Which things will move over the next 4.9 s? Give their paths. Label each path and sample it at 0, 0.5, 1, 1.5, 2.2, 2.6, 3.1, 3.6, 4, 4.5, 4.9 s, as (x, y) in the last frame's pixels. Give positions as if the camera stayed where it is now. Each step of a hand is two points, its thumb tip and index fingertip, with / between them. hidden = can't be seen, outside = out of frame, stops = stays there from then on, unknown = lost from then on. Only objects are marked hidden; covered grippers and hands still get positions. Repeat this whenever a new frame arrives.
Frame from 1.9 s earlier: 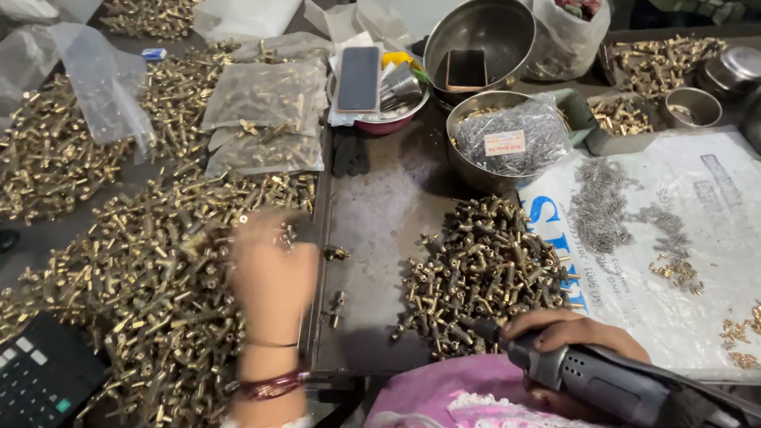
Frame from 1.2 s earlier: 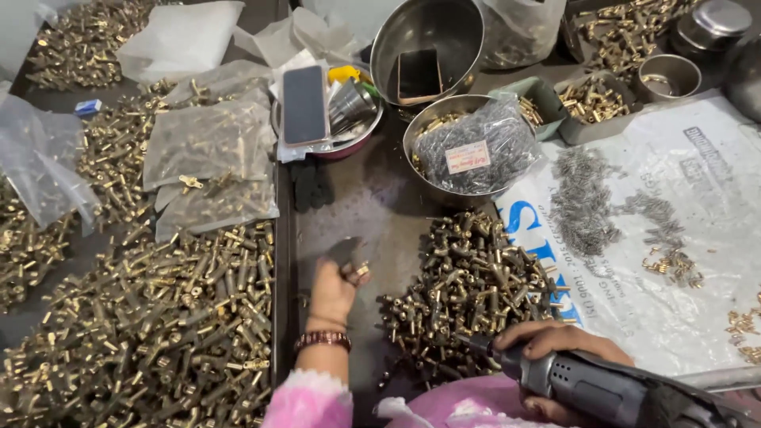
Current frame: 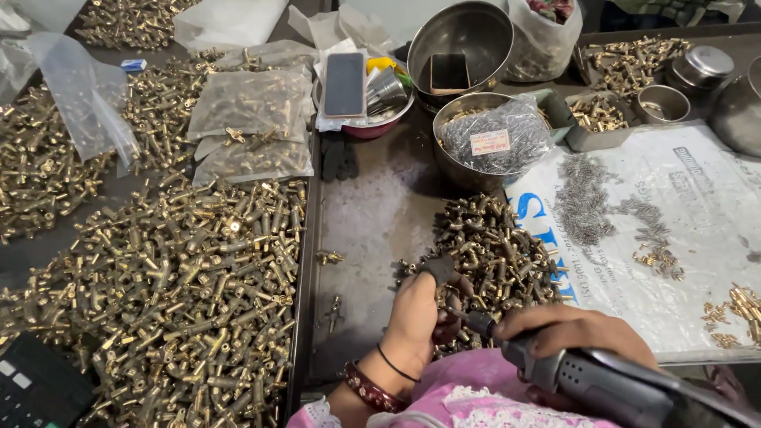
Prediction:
grey pneumatic die grinder: (606, 388) (574, 393) (561, 372) (593, 347) (582, 357) (586, 335) (595, 322) (599, 374) (589, 399) (588, 369) (576, 341)
brass cross fitting: hidden hidden hidden hidden hidden (410, 294) (435, 283) (438, 295) (438, 300) hidden hidden
left hand: (440, 263)/(462, 288) (445, 257)/(468, 276) (446, 269)/(467, 287) (288, 229)/(279, 225) (385, 287)/(392, 256) (402, 271)/(413, 281) (431, 246)/(452, 277) (435, 262)/(456, 282) (436, 265)/(458, 288) (418, 285)/(428, 303) (379, 287)/(391, 263)
right hand: (551, 385)/(538, 354) (556, 398)/(510, 379) (548, 382)/(500, 365) (539, 346)/(534, 315) (528, 369)/(526, 325) (525, 348)/(524, 301) (535, 340)/(532, 291) (528, 377)/(533, 339) (552, 376)/(530, 361) (533, 368)/(528, 337) (524, 357)/(524, 313)

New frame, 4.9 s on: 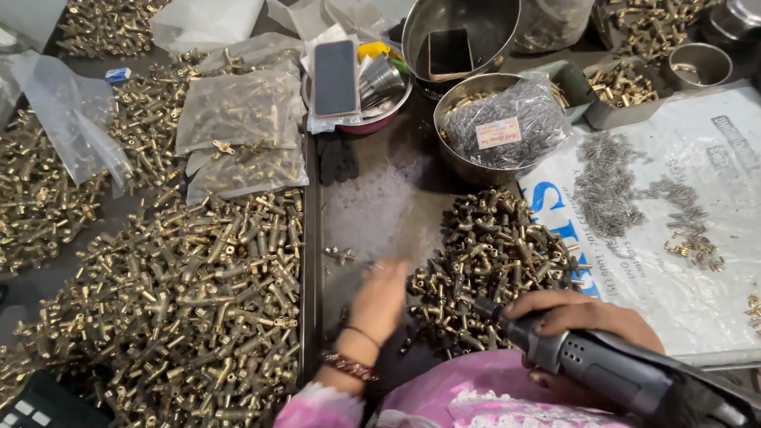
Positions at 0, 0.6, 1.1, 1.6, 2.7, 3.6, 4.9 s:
grey pneumatic die grinder: (606, 365) (625, 342) (668, 397) outside (605, 351) (618, 365) (589, 414)
brass cross fitting: hidden (441, 304) (450, 321) (453, 331) hidden hidden hidden
brass cross fitting: hidden hidden hidden hidden hidden (429, 324) (450, 314)
left hand: (391, 288)/(402, 263) (439, 266)/(461, 291) (436, 273)/(471, 305) (457, 286)/(481, 324) (414, 301)/(422, 261) (425, 287)/(449, 313) (441, 287)/(466, 303)
right hand: (547, 380)/(546, 333) (553, 361)/(554, 311) (584, 417)/(584, 355) outside (556, 364)/(543, 324) (551, 393)/(543, 333) (558, 413)/(525, 398)

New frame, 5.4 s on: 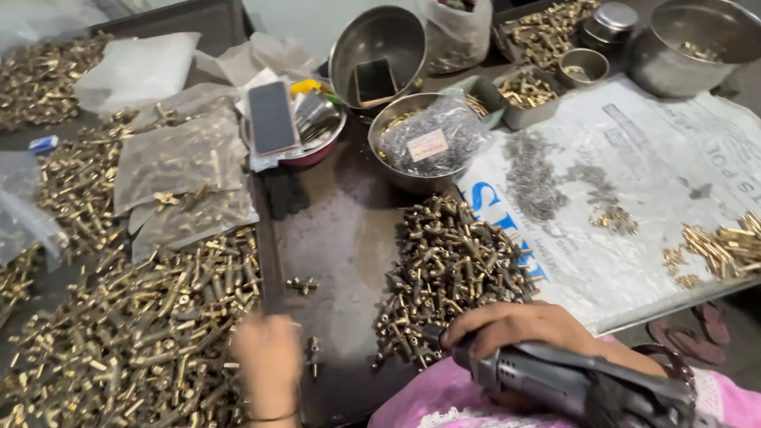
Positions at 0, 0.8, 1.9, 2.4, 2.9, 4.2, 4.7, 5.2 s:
grey pneumatic die grinder: (549, 379) (505, 347) (529, 330) (540, 318) (525, 367) (534, 350) (522, 355) (524, 377)
brass cross fitting: hidden hidden hidden hidden hidden hidden (374, 310) (356, 320)
left hand: (280, 319)/(293, 308) (369, 333)/(356, 312) (376, 296)/(401, 316) (372, 288)/(404, 310) (383, 289)/(412, 304) (359, 327)/(361, 311) (372, 320)/(368, 306) (350, 324)/(358, 305)
right hand: (503, 378)/(482, 357) (457, 367)/(446, 334) (486, 365)/(469, 305) (495, 360)/(481, 308) (503, 373)/(480, 368) (489, 380)/(477, 336) (479, 382)/(465, 341) (478, 399)/(463, 356)

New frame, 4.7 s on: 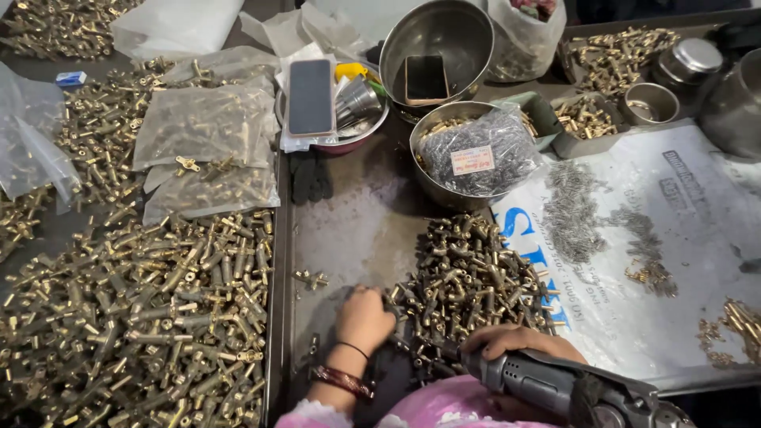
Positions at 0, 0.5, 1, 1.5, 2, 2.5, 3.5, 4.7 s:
grey pneumatic die grinder: (547, 384) (549, 408) (558, 359) (566, 322) (589, 348) (605, 397) (535, 385) (532, 369)
brass cross fitting: (388, 300) (375, 309) (343, 313) (407, 303) (408, 313) (417, 342) hidden hidden
left hand: (385, 309)/(382, 294) (368, 312)/(379, 295) (345, 305)/(350, 296) (406, 271)/(424, 294) (396, 270)/(429, 296) (420, 306)/(442, 326) (374, 318)/(381, 306) (359, 291)/(364, 281)
right hand: (495, 400)/(488, 356) (494, 419)/(486, 373) (493, 381)/(491, 328) (514, 353)/(506, 296) (536, 379)/(528, 315) (538, 420)/(525, 364) (478, 407)/(472, 360) (480, 388)/(475, 344)

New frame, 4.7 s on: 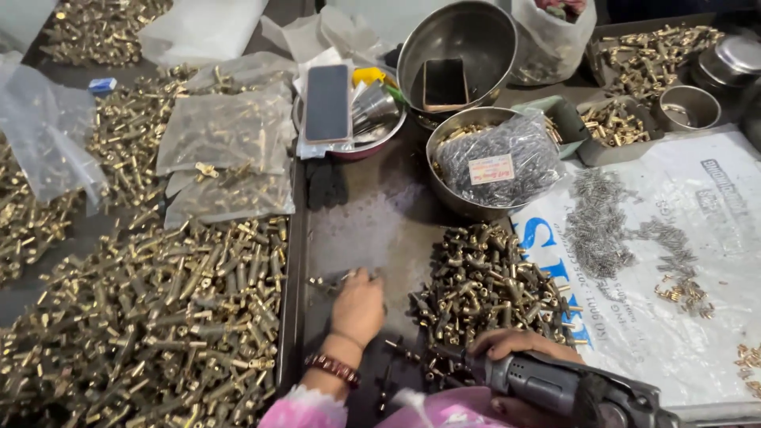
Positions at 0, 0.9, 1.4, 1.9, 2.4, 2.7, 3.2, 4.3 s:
grey pneumatic die grinder: (552, 385) (594, 413) (607, 413) (586, 354) (596, 379) (586, 410) (577, 405) outside
brass cross fitting: (354, 276) (417, 362) (409, 377) (424, 375) hidden hidden hidden hidden
brass cross fitting: hidden hidden hidden hidden hidden hidden (372, 313) (413, 364)
left hand: (376, 295)/(380, 285) (412, 326)/(429, 346) (389, 329)/(434, 356) (405, 358)/(422, 344) (315, 342)/(309, 318) (409, 342)/(393, 345) (374, 313)/(380, 300) (410, 323)/(440, 358)
right hand: (497, 402)/(492, 356) outside/(522, 366) outside/(534, 368) (553, 356)/(523, 324) (547, 394)/(533, 341) outside/(516, 374) (516, 427)/(510, 375) outside

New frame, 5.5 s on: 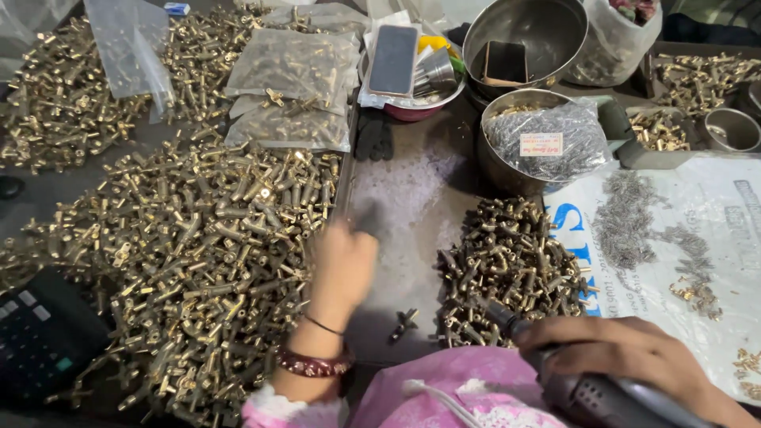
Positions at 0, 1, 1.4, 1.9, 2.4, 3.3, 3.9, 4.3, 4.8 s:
grey pneumatic die grinder: (612, 402) (627, 348) (627, 351) (616, 398) (637, 382) (631, 322) (664, 345) (618, 294) (640, 298)
brass cross fitting: (404, 323) (462, 282) (463, 273) (465, 294) hidden hidden hidden hidden hidden
brass cross fitting: hidden hidden hidden hidden hidden (452, 276) (474, 278) (491, 274) hidden
left hand: (373, 251)/(372, 253) (455, 255)/(470, 280) (449, 240)/(473, 269) (453, 260)/(476, 281) (336, 215)/(338, 191) (448, 247)/(452, 265) (468, 239)/(491, 271) (484, 259)/(496, 261) (404, 246)/(420, 228)
right hand: (583, 402)/(556, 369) (553, 353)/(561, 308) (554, 361)/(560, 313) (548, 392)/(554, 357) (574, 382)/(579, 339) (554, 331)/(570, 283) (587, 354)/(595, 303) (597, 291)/(570, 271) (598, 312)/(582, 272)

